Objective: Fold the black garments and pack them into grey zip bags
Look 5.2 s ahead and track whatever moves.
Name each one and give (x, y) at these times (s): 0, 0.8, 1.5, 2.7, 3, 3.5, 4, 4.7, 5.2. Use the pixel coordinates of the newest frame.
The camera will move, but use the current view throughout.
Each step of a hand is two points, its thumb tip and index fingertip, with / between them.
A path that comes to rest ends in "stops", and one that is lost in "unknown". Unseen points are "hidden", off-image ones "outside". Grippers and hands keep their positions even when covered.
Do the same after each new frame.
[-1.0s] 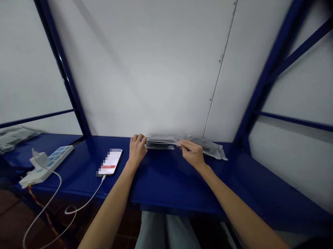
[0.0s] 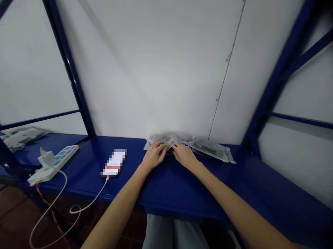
grey zip bag with round logo: (166, 142) (169, 142) (174, 146) stops
black garment: (169, 151) (198, 180) (199, 178) (183, 185) (178, 176) (184, 182) (182, 183) (176, 178) (179, 182)
left hand: (166, 147)/(169, 146) (161, 144)/(163, 141) (188, 176)/(192, 176) (162, 177)/(163, 176) (135, 166)/(135, 155) (143, 191)/(146, 192) (165, 166)/(173, 163) (162, 159)/(160, 155) (157, 161)/(163, 157)
right hand: (175, 150)/(169, 145) (223, 192)/(206, 181) (220, 186)/(214, 177) (209, 194)/(209, 190) (219, 184)/(220, 184) (238, 191)/(235, 189) (212, 173)/(207, 168) (198, 154)/(200, 151) (219, 165)/(213, 161)

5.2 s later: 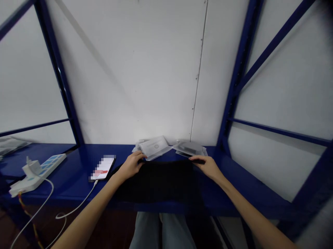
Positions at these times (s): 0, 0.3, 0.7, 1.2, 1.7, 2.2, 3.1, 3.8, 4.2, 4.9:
black garment: (161, 181) (162, 182) (160, 183) (164, 176) (165, 176) (171, 174) (177, 175) (177, 175) (163, 174) (172, 177)
left hand: (142, 163)/(148, 159) (135, 172)/(146, 172) (134, 207)/(143, 189) (136, 175)/(137, 174) (131, 176)/(127, 166) (136, 161)/(132, 152) (152, 173)/(152, 169) (156, 174)/(152, 169) (139, 165)/(139, 160) (170, 194)/(179, 176)
right hand: (195, 163)/(190, 160) (203, 175)/(191, 172) (197, 204)/(190, 194) (195, 173)/(193, 174) (165, 174)/(160, 166) (153, 180)/(146, 169) (167, 166)/(165, 159) (172, 166)/(168, 159) (181, 170)/(177, 168) (187, 177)/(181, 171)

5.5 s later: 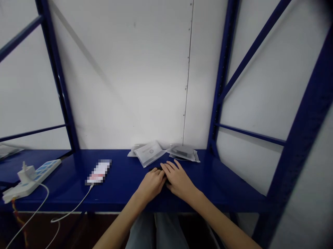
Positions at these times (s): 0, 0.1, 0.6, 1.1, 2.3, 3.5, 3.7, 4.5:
grey zip bag with round logo: (149, 153) (149, 153) (150, 155) (152, 167) (158, 166) (142, 168) stops
black garment: (164, 180) (166, 180) (175, 185) (184, 193) (161, 192) (174, 167) stops
left hand: (166, 176)/(166, 177) (168, 178)/(168, 178) (148, 167)/(150, 164) (146, 177)/(146, 180) (151, 170)/(152, 175) (162, 169)/(158, 168) (161, 167)/(159, 167) (161, 171)/(155, 164)
right hand: (168, 180)/(160, 165) (169, 178)/(161, 166) (187, 194)/(175, 184) (198, 204)/(183, 194) (174, 203)/(154, 191) (174, 161)/(171, 162) (174, 160)/(171, 160) (173, 170)/(174, 165)

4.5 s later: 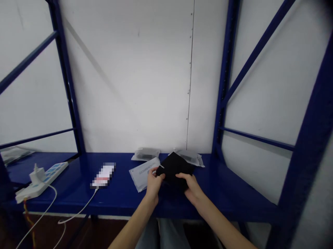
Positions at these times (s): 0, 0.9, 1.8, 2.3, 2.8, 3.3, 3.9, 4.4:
grey zip bag with round logo: (144, 173) (152, 177) (156, 174) (160, 169) (162, 169) (161, 168) (159, 166) (152, 164)
black garment: (175, 172) (185, 169) (157, 198) (158, 186) (159, 184) (159, 180) (159, 177) (157, 174)
left hand: (164, 175)/(159, 168) (155, 183)/(154, 185) (150, 175)/(150, 184) (146, 181)/(149, 183) (148, 175)/(149, 179) (148, 177)/(149, 179) (148, 178)/(149, 178) (147, 171)/(148, 172)
right hand: (176, 174)/(177, 169) (182, 167)/(186, 160) (163, 202)/(149, 199) (175, 190)/(157, 175) (173, 187)/(158, 172) (171, 184)/(159, 170) (166, 178)/(162, 175) (166, 179)/(154, 171)

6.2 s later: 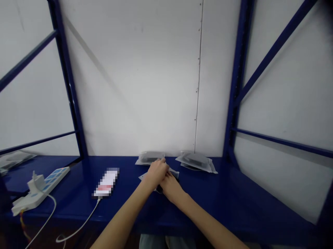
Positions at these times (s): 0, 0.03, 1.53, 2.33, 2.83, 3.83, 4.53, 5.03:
left hand: (165, 169)/(168, 171) (166, 169)/(168, 172) (154, 188)/(159, 180) (150, 193)/(158, 182) (149, 189)/(154, 190) (147, 187)/(150, 189) (137, 184)/(141, 190) (130, 183)/(134, 187)
right hand: (162, 184)/(155, 175) (162, 184)/(155, 176) (171, 184)/(174, 183) (170, 192)/(162, 184) (164, 190)/(158, 182) (155, 190)/(147, 184) (155, 188)/(152, 188) (163, 191)/(161, 189)

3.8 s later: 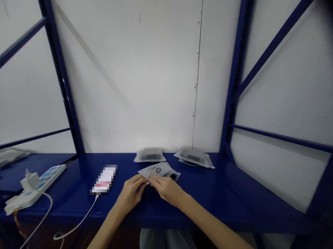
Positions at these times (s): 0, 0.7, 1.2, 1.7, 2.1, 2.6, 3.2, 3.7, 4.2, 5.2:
grey zip bag with round logo: (159, 172) (158, 173) (154, 175) (163, 178) (185, 148) (191, 153) stops
grey zip bag with white sticker: (150, 154) (150, 154) (150, 154) (150, 154) (150, 154) (149, 155) (150, 161) (155, 157) (157, 158) (152, 157)
left hand: (146, 182)/(149, 184) (135, 179)/(140, 185) (129, 179)/(133, 183) (141, 183)/(141, 189) (150, 166)/(155, 163) (153, 161)/(159, 160) (164, 164)/(165, 165) (150, 162)/(153, 163) (150, 165)/(151, 166) (144, 164)/(147, 162)
right hand: (154, 185)/(146, 180) (154, 183)/(151, 183) (162, 185)/(160, 184) (179, 188)/(171, 179) (196, 154)/(190, 148) (175, 159)/(173, 152) (166, 164)/(164, 165) (168, 159)/(167, 161) (171, 160)/(170, 159) (165, 165)/(159, 166)

